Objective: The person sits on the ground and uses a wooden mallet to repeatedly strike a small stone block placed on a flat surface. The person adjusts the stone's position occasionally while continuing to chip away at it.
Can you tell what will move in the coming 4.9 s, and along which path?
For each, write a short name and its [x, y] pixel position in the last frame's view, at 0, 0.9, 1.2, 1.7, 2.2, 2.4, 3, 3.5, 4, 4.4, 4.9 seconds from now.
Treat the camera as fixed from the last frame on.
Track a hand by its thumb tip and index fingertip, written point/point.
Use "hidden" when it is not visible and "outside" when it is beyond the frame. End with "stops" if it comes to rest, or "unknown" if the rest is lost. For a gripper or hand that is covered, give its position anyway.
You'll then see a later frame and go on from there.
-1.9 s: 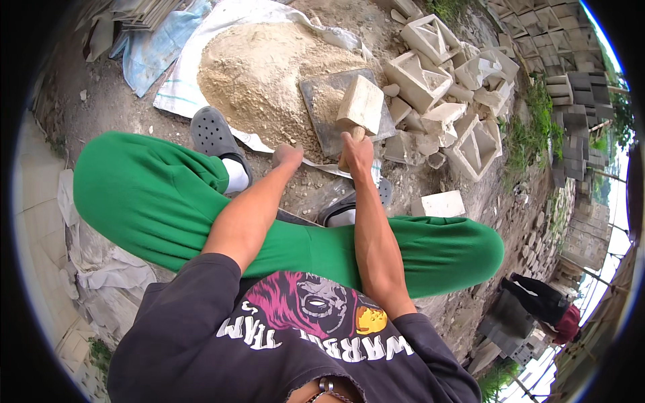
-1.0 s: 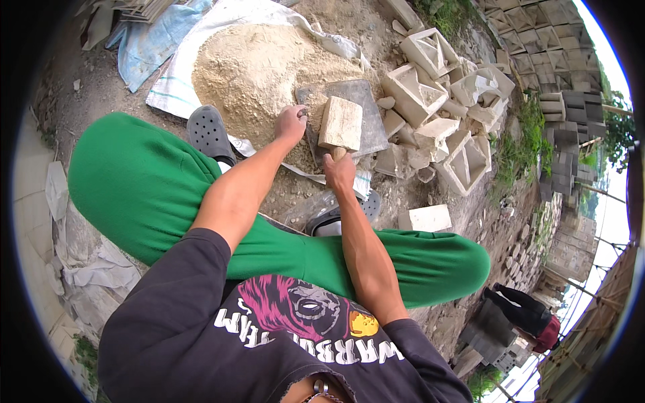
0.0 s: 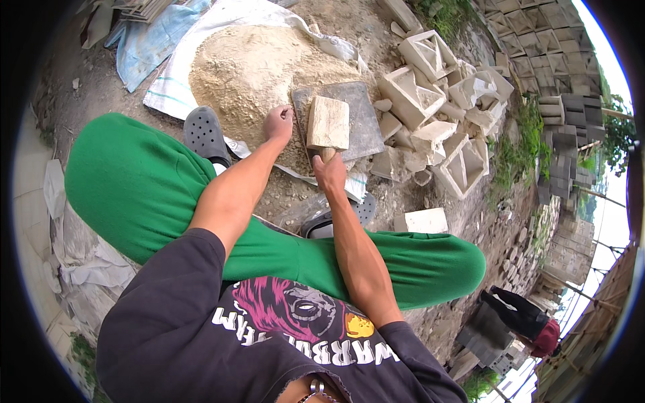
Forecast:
wooden mallet: [329, 128] [413, 113] [434, 140] [415, 123] [419, 129] [420, 130] [396, 126] [337, 133] [328, 124] [324, 121] [324, 155]
square gray slab: [337, 123] [333, 116] [341, 111] [322, 57] [325, 59] [336, 82] [327, 127] [344, 133] stops
left hand: [291, 111]/[289, 109] [317, 133]/[310, 145] [319, 119]/[316, 133] [287, 71]/[293, 71] [295, 70]/[297, 78] [312, 96]/[308, 103] [296, 147]/[285, 152] [304, 117]/[300, 120] [389, 153]/[379, 147] [427, 151]/[400, 133] [417, 137]/[409, 136]
right hand: [316, 156]/[332, 157] [394, 137]/[396, 145] [411, 155]/[409, 163] [394, 142]/[394, 150] [397, 142]/[396, 151] [398, 143]/[396, 151] [371, 144]/[368, 154] [320, 161]/[333, 163] [309, 167]/[321, 164] [300, 160]/[315, 158] [304, 167]/[320, 164]

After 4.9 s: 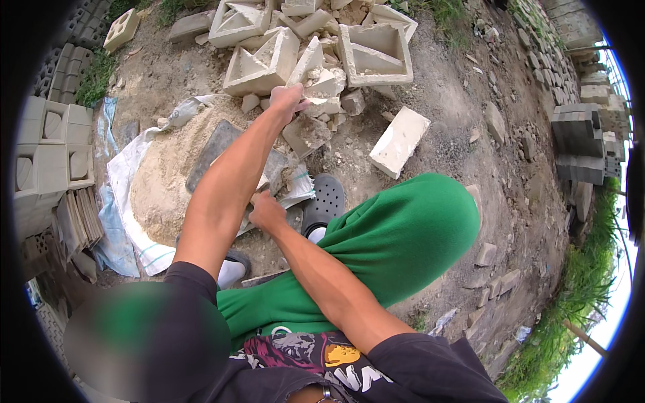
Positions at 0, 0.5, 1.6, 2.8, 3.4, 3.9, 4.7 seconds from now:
wooden mallet: [260, 186] [251, 186] [342, 90] [410, 88] [410, 55] [315, 104] [271, 169]
left hand: [301, 86]/[299, 91] [307, 80]/[300, 88] [246, 97]/[244, 98] [241, 105]/[242, 109] [234, 112]/[234, 113] [222, 113]/[222, 115] [232, 110]/[222, 104]
right hand: [255, 214]/[267, 193] [252, 210]/[265, 196] [332, 111]/[338, 115] [352, 97]/[354, 101] [373, 77]/[375, 81] [301, 133]/[306, 137] [263, 199]/[271, 200]

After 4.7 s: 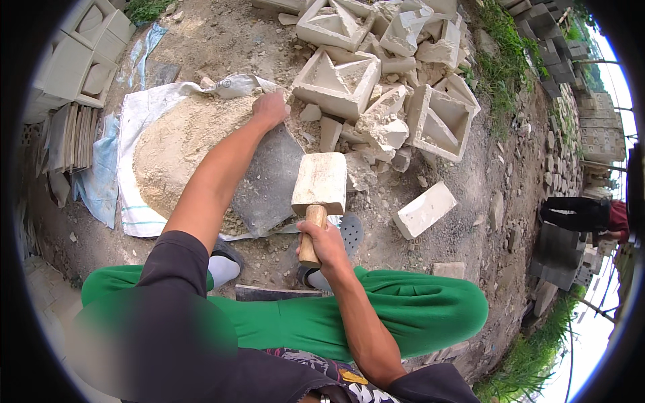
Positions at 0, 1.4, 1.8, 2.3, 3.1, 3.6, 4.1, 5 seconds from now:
wooden mallet: [319, 195] [298, 197] [305, 193] [286, 189] [274, 186] [272, 165] [244, 171] [251, 183]
left hand: [287, 109]/[278, 96] [258, 198]/[242, 174] [261, 194]/[243, 176] [258, 194]/[240, 179] [255, 194]/[238, 181] stops
right hand: [301, 223]/[305, 225] [289, 206]/[281, 211] [286, 212]/[289, 217] [284, 225]/[293, 218] [291, 211]/[302, 192] [263, 138]/[273, 132] [230, 124]/[240, 127] [243, 149]/[248, 148]

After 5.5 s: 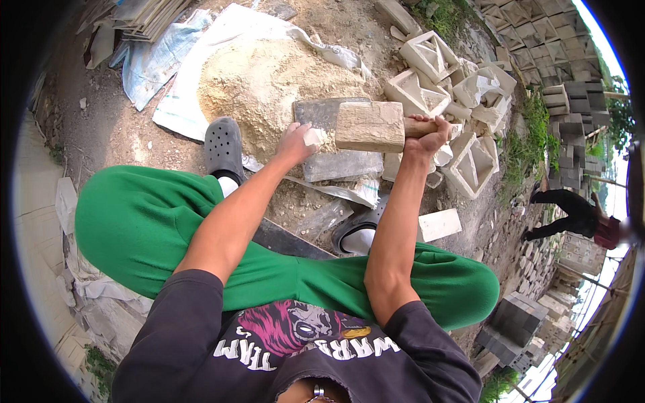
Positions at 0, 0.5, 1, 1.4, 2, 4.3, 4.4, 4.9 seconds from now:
wooden mallet: [379, 127] [423, 131] [364, 132] [353, 114] [357, 110] [342, 122] [351, 119] [343, 118]
left hand: [315, 148]/[307, 126] [316, 147]/[308, 126] [316, 146]/[307, 126] [311, 147]/[305, 129] [311, 147]/[306, 126] [310, 155]/[298, 139] stops
right hand: [435, 117]/[430, 119] [458, 145]/[448, 140] [378, 104]/[381, 108] [367, 84]/[371, 88] [370, 85]/[373, 87] [343, 94]/[351, 94] [352, 92]/[359, 93] [348, 90]/[353, 92]

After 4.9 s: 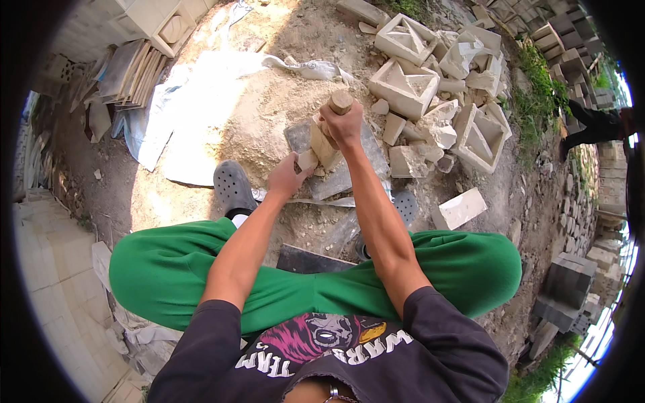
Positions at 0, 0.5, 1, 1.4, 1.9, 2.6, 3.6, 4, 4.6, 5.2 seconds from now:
wooden mallet: [326, 135] [323, 136] [320, 134] [320, 135] [320, 134] [315, 134] [364, 131] [359, 134] [331, 137] [327, 127]
left hand: [310, 172]/[296, 161] [310, 171]/[298, 157] [308, 171]/[303, 164] [307, 171]/[304, 166] [309, 171]/[305, 167] [308, 170]/[305, 168] [322, 172]/[320, 167] [324, 157]/[319, 143] [312, 174]/[304, 156] [312, 169]/[298, 155]
right hand: [322, 107]/[328, 106] [316, 112]/[323, 111] [308, 111]/[315, 109] [308, 110]/[314, 106] [308, 109]/[316, 108] [301, 111]/[308, 107] [372, 98]/[373, 101] [367, 103]/[369, 107] [328, 110]/[335, 111] [321, 101]/[331, 101]

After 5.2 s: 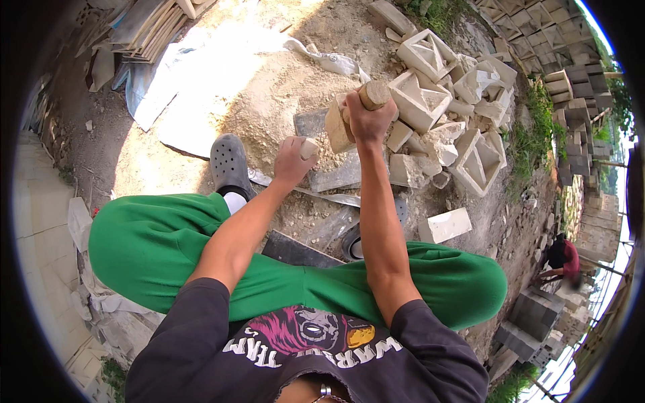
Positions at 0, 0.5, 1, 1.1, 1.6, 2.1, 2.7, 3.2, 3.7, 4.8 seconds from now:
wooden mallet: [347, 121] [343, 120] [328, 131] [329, 130] [340, 118] [339, 128] [334, 134] [351, 108] [344, 122] [330, 131]
small pale stone chunk: [307, 149] [305, 149] [307, 148] [309, 147] [307, 147] [309, 147] [308, 147] [306, 147] [308, 149] [298, 160]
left hand: [315, 159]/[304, 142] [311, 160]/[302, 144] [312, 158]/[304, 144] [313, 158]/[306, 144] [313, 160]/[303, 142] [311, 156]/[304, 140] [309, 159]/[303, 140] [310, 161]/[302, 139] [312, 159]/[302, 142] [304, 172]/[293, 156]
right hand: [348, 94]/[356, 96] [342, 90]/[349, 91] [324, 100]/[333, 101] [325, 96]/[333, 96] [369, 79]/[351, 86] [357, 92]/[345, 99] [325, 101]/[339, 102] [353, 78]/[361, 75] [340, 96]/[349, 92] [335, 105]/[340, 108]

